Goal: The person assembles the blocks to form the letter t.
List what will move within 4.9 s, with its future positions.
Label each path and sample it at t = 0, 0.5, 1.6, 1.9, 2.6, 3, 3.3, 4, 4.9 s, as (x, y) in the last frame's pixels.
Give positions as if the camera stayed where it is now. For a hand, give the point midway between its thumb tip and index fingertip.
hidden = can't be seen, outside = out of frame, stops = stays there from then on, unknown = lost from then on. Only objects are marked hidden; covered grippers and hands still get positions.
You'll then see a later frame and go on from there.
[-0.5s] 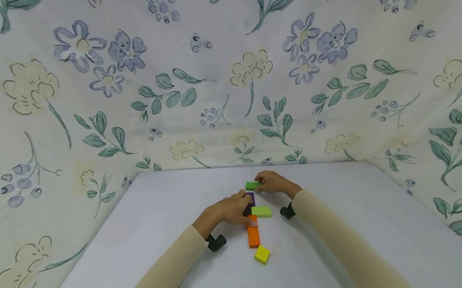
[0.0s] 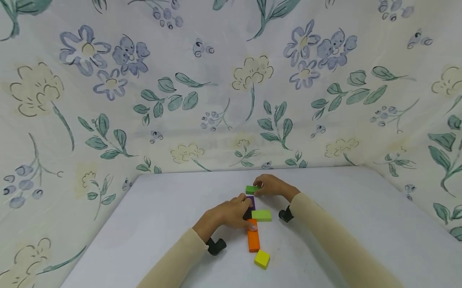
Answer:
darker green rectangular block: (254, 190) (255, 190) (258, 186) (260, 186) (268, 197) (270, 206) (271, 214) (279, 237) (284, 258)
right hand: (249, 192) (249, 192) (253, 188) (254, 189) (262, 199) (265, 208) (266, 217) (273, 240) (278, 261)

